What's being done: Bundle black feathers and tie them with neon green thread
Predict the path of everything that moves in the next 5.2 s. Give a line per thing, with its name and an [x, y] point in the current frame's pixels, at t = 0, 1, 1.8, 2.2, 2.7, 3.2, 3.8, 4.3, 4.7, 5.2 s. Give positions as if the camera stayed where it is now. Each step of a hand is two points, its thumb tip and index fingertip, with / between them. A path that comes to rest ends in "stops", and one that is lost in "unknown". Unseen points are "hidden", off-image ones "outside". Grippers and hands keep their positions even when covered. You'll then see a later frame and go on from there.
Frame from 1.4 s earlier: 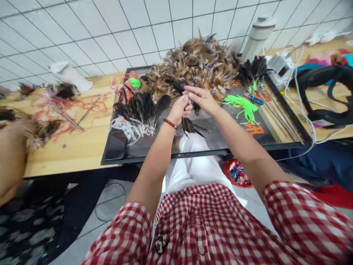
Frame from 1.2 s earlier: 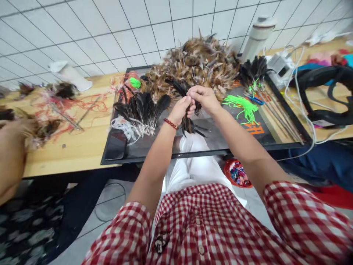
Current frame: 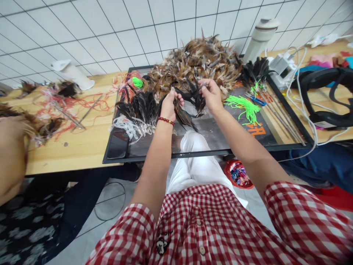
bundle of black feathers: [181, 114] [184, 115] [182, 120] [187, 120] [187, 120] [187, 120] [189, 120] [189, 119] [187, 117] [181, 116]
left hand: [174, 84]/[177, 94] [181, 85]/[183, 93] [179, 87]/[179, 99] [190, 89]/[186, 96] [187, 87]/[188, 94] [183, 86]/[186, 93] [183, 85]/[185, 96] [183, 85]/[185, 93] [177, 83]/[181, 95] [168, 81]/[172, 98]
right hand: [201, 82]/[197, 83] [189, 95]/[190, 93] [202, 109]/[199, 109] [192, 94]/[192, 95] [187, 101]/[188, 104] [188, 104]/[188, 106] [192, 100]/[186, 98] [190, 97]/[187, 93] [188, 99]/[189, 100] [198, 106]/[189, 105]

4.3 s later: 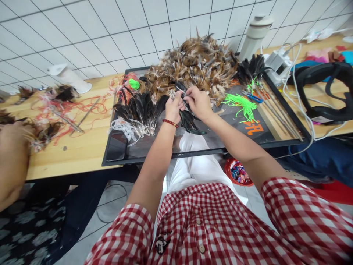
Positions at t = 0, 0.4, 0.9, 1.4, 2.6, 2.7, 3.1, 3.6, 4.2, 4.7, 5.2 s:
bundle of black feathers: [186, 119] [184, 117] [179, 116] [182, 119] [183, 121] [183, 123] [184, 129] [184, 128] [184, 128] [185, 127] [185, 123]
left hand: [180, 85]/[182, 93] [173, 84]/[178, 95] [164, 82]/[169, 98] [177, 85]/[179, 98] [180, 87]/[180, 99] [188, 91]/[186, 102] [196, 103]/[193, 110] [191, 102]/[189, 109] [193, 99]/[187, 108] [192, 95]/[190, 105] [190, 92]/[189, 102]
right hand: [186, 97]/[184, 92] [185, 99]/[186, 100] [196, 105]/[187, 104] [185, 98]/[184, 96] [198, 104]/[193, 104] [192, 98]/[187, 96] [188, 96]/[177, 96] [194, 85]/[178, 87] [188, 97]/[178, 102] [187, 92]/[185, 101] [188, 93]/[183, 89]

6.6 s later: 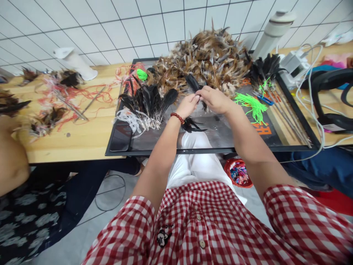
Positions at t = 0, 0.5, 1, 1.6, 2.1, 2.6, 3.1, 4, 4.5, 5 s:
neon green thread strand: hidden hidden hidden hidden [237, 97] [196, 92] [198, 91] [195, 88] [198, 91] [198, 91]
left hand: [202, 93]/[197, 103] [203, 97]/[200, 103] [202, 94]/[200, 102] [187, 84]/[190, 94] [190, 84]/[191, 96] [186, 77]/[193, 90] [194, 83]/[196, 96] [189, 78]/[192, 88] [200, 89]/[197, 91] unknown
right hand: [198, 98]/[194, 97] [203, 95]/[199, 97] [201, 97]/[196, 98] [216, 87]/[216, 88] [231, 94]/[240, 100] [201, 73]/[204, 78] [200, 81]/[200, 81] [202, 87]/[205, 78] [196, 91]/[198, 83] [196, 85]/[200, 77]

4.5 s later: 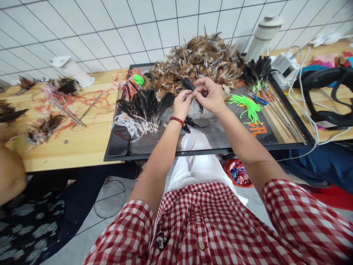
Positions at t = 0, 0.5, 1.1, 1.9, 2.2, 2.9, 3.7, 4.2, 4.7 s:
bundle of black feathers: [188, 117] [189, 116] [189, 114] [194, 109] [193, 104] [193, 94] [193, 92] stops
neon green thread strand: [194, 94] [194, 94] [190, 96] [202, 92] [196, 90] [192, 98] [188, 93] [190, 95] [192, 95]
right hand: [192, 94]/[193, 86] [191, 88]/[196, 80] [187, 95]/[195, 97] [193, 83]/[200, 88] [193, 85]/[201, 89] [192, 96]/[195, 99] [194, 95]/[195, 96] [198, 95]/[198, 97] [195, 97]/[189, 97]

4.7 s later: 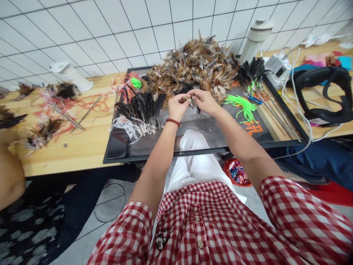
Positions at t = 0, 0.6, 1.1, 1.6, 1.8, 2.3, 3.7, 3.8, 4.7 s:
neon green thread strand: [188, 97] [190, 97] [193, 95] [192, 99] [193, 101] hidden [190, 103] stops
left hand: [192, 100]/[190, 98] [189, 94]/[188, 98] [190, 96]/[190, 100] [192, 92]/[189, 101] [189, 92]/[186, 102] unknown
right hand: [192, 99]/[186, 98] [187, 95]/[188, 96] [192, 87]/[194, 93] [194, 96]/[194, 98] [194, 96]/[194, 99] [190, 95]/[190, 98] [190, 102]/[192, 101] [190, 102]/[193, 100] [189, 102]/[188, 103]

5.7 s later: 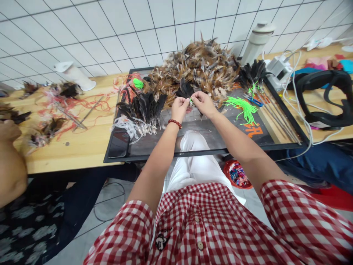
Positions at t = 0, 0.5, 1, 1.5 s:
bundle of black feathers: [186, 91] [183, 83] [208, 55] [256, 70]
neon green thread strand: [191, 102] [198, 95] [207, 87] [251, 90]
left hand: [191, 102]/[186, 102] [191, 105]/[181, 101] [195, 107]/[193, 105] [192, 108]/[192, 105]
right hand: [191, 99]/[190, 100] [188, 101]/[189, 99] [206, 77]/[208, 80] [246, 84]/[255, 83]

